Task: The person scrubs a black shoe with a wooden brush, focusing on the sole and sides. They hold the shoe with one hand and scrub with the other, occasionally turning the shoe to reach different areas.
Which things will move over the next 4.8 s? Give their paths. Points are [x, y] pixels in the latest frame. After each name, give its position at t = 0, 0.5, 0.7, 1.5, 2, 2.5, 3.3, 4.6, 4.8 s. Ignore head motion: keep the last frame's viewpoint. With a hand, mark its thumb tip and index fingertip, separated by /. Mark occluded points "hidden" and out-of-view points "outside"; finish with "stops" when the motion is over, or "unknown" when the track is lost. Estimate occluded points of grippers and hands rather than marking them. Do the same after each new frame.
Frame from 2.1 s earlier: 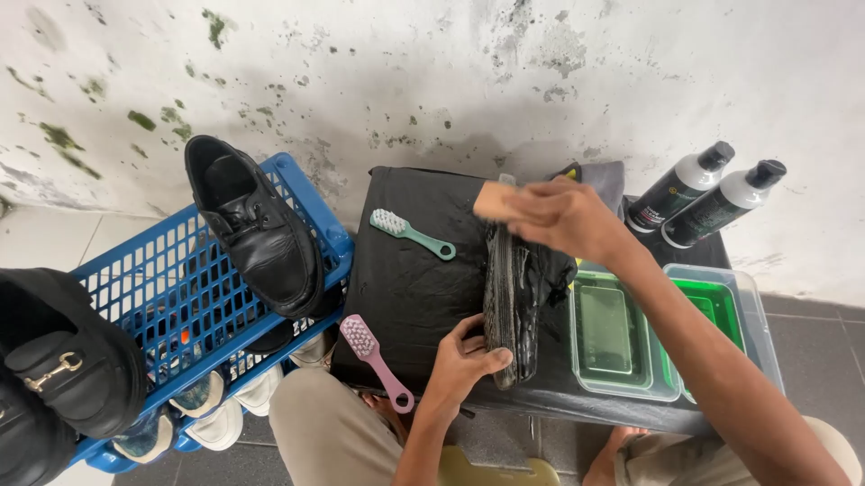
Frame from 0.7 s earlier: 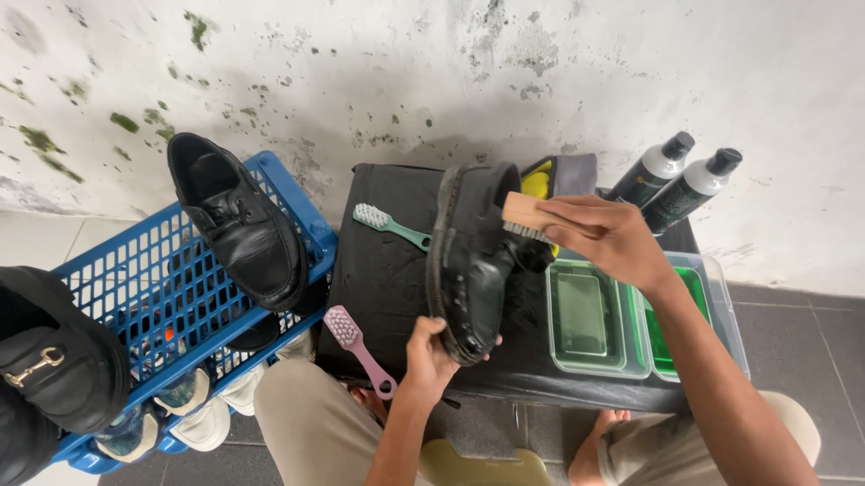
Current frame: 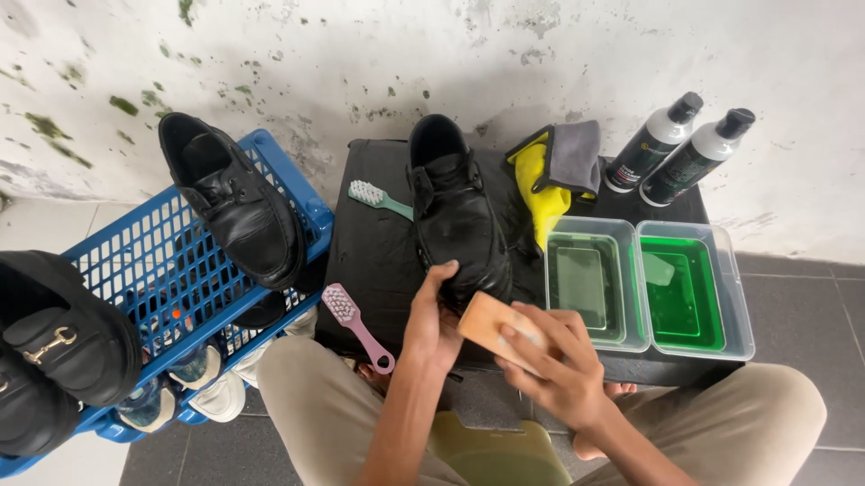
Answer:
black leather lace-up shoe: [457, 216] [472, 240] [463, 240] [451, 235] [449, 229] [455, 221] [456, 217] [453, 213] [454, 208]
wooden scrub brush: [497, 328] [523, 243] [504, 225] [485, 220] [487, 195] [489, 188] [491, 136] [488, 114] [480, 106]
left hand: [458, 265]/[463, 272] [452, 285]/[468, 291] [434, 293]/[457, 303] [430, 277]/[459, 291] [442, 283]/[450, 270] [483, 260]/[437, 238] [483, 252]/[446, 251] [478, 249]/[436, 244] [478, 248]/[441, 243]
right hand: [501, 357]/[506, 331] [532, 266]/[535, 237] [512, 245]/[517, 217] [495, 246]/[496, 214] [495, 216]/[493, 188] [503, 215]/[499, 187] [500, 160]/[499, 137] [493, 128]/[486, 95] [470, 107]/[470, 91]

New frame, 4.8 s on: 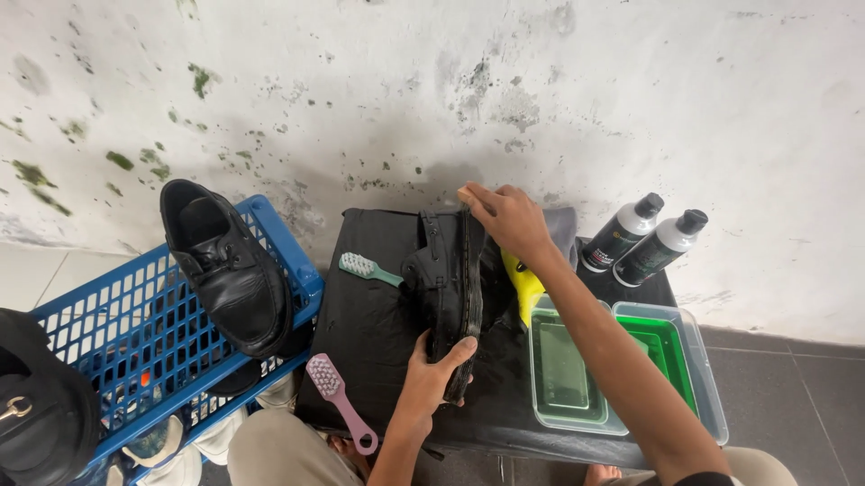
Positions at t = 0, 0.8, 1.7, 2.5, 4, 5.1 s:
wooden scrub brush: [474, 200] [493, 299] [482, 235] [484, 264] [481, 216] [489, 352]
left hand: [473, 338]/[434, 325] [486, 348]/[436, 332] [473, 359]/[428, 326] [462, 364]/[430, 324] [476, 352]/[440, 342] [456, 338]/[441, 348]
right hand: [465, 201]/[465, 186] [484, 314]/[482, 285] [476, 249]/[475, 226] [481, 276]/[475, 253] [471, 222]/[480, 200] [481, 375]/[481, 354]

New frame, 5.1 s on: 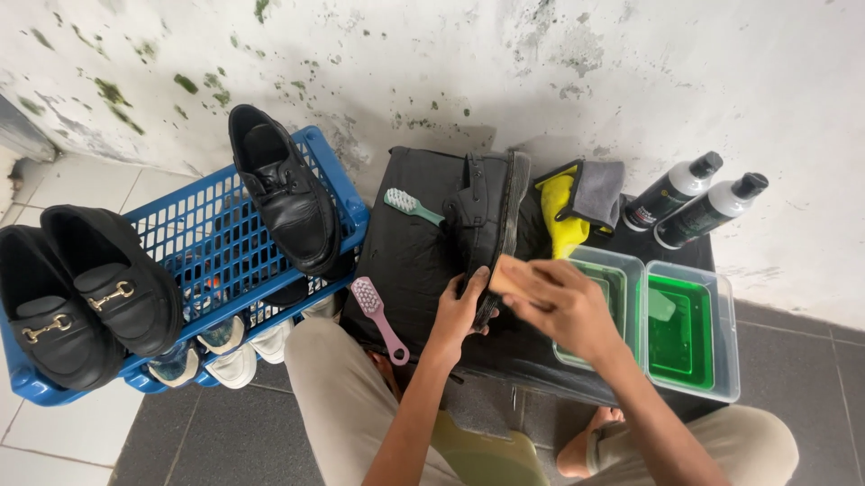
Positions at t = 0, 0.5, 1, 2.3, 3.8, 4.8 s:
wooden scrub brush: [519, 281] [509, 295] [509, 308] [522, 299] [528, 205] [533, 184]
left hand: [490, 267]/[474, 278] [487, 277]/[468, 279] [491, 276]/[469, 279] [502, 265]/[472, 271] [498, 269]/[464, 261] [516, 270]/[472, 262]
right hand: [509, 300]/[511, 282] [514, 317]/[499, 301] [520, 334]/[494, 312] [531, 322]/[513, 305] [523, 221]/[526, 195] [522, 198]/[533, 196]

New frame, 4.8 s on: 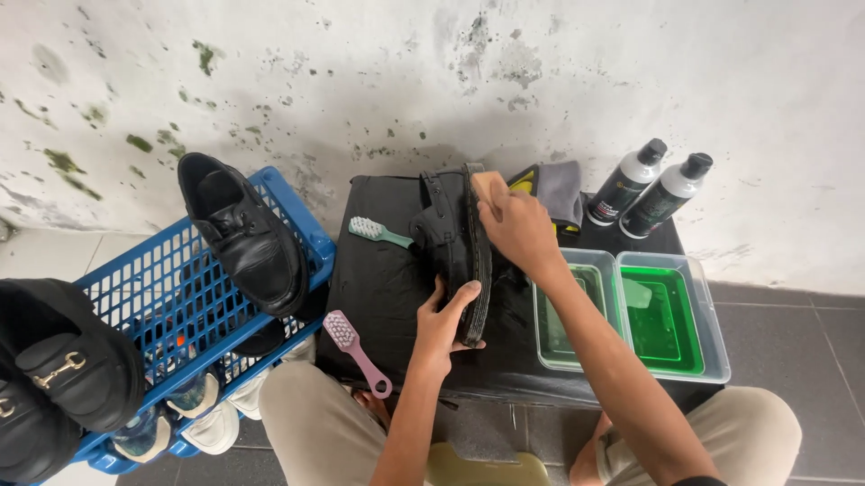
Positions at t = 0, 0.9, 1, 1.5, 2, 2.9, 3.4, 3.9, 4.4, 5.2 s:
wooden scrub brush: [491, 192] [483, 174] [484, 185] [478, 176] [478, 173] [477, 165] [479, 180] [474, 161] [482, 193] [488, 176]
left hand: [484, 279]/[442, 279] [482, 279]/[442, 278] [479, 278]/[442, 278] [475, 280]/[440, 280] [474, 281]/[440, 281] stops
right hand: [481, 207]/[493, 204] [471, 179]/[488, 202] [471, 195]/[491, 215] [466, 181]/[483, 197] [470, 178]/[485, 197] [466, 169]/[485, 177] [468, 189]/[487, 200] [466, 163]/[482, 175] [473, 203]/[491, 227] [481, 151]/[489, 184]

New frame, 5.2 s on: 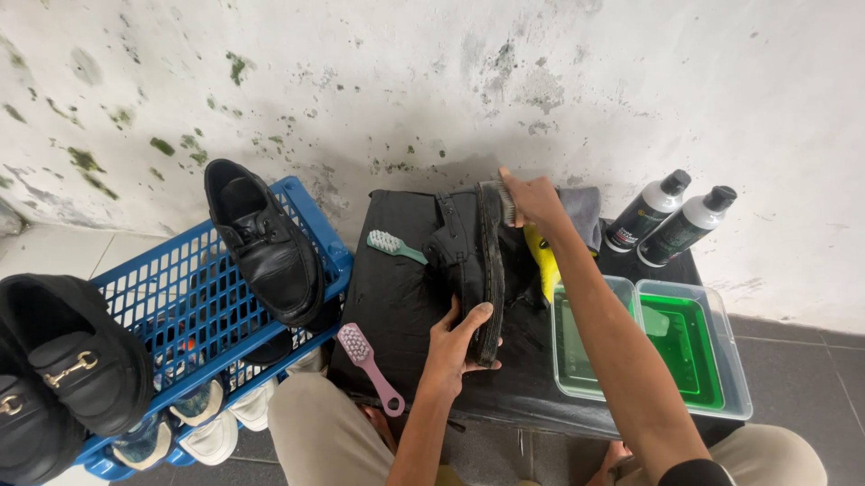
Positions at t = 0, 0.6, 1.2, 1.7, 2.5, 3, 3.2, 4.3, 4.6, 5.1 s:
wooden scrub brush: [511, 198] [517, 237] [512, 304] [505, 256] [505, 360] [505, 375] [507, 348] [490, 197] [486, 174] [495, 211]
left hand: [494, 304]/[460, 300] [492, 303]/[460, 300] [484, 304]/[460, 301] [486, 303]/[459, 299] [471, 309]/[455, 295] [475, 311]/[456, 298] [476, 311]/[455, 297] [483, 306]/[453, 296] stops
right hand: [505, 174]/[511, 206] [510, 229]/[514, 232] [505, 308]/[513, 296] [498, 243]/[494, 255] [490, 384]/[520, 332] [497, 399]/[512, 363] [500, 377]/[515, 338] [482, 213]/[494, 199] [476, 179]/[488, 167] [490, 233]/[498, 209]

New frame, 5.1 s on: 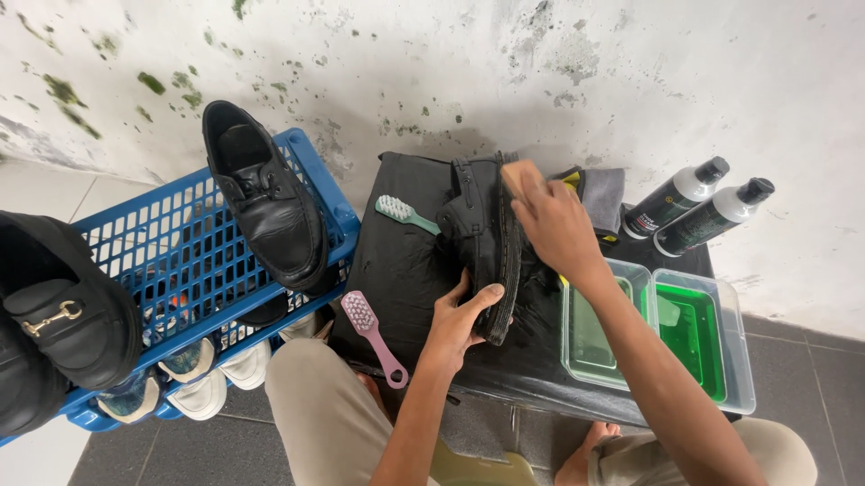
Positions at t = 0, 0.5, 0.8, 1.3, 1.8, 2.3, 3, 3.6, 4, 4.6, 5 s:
wooden scrub brush: [523, 184] [547, 287] [538, 232] [531, 152] [538, 194] [542, 314] [538, 272] [526, 184] [513, 147] [528, 172] [530, 228]
right hand: [516, 207]/[526, 181] [557, 317]/[539, 276] [542, 251]/[530, 223] [528, 170]/[524, 150] [536, 217]/[534, 197] [547, 340]/[535, 322] [536, 300]/[530, 273] [518, 202]/[526, 175] [504, 156]/[518, 146] [523, 180]/[536, 165] [520, 242]/[531, 224]

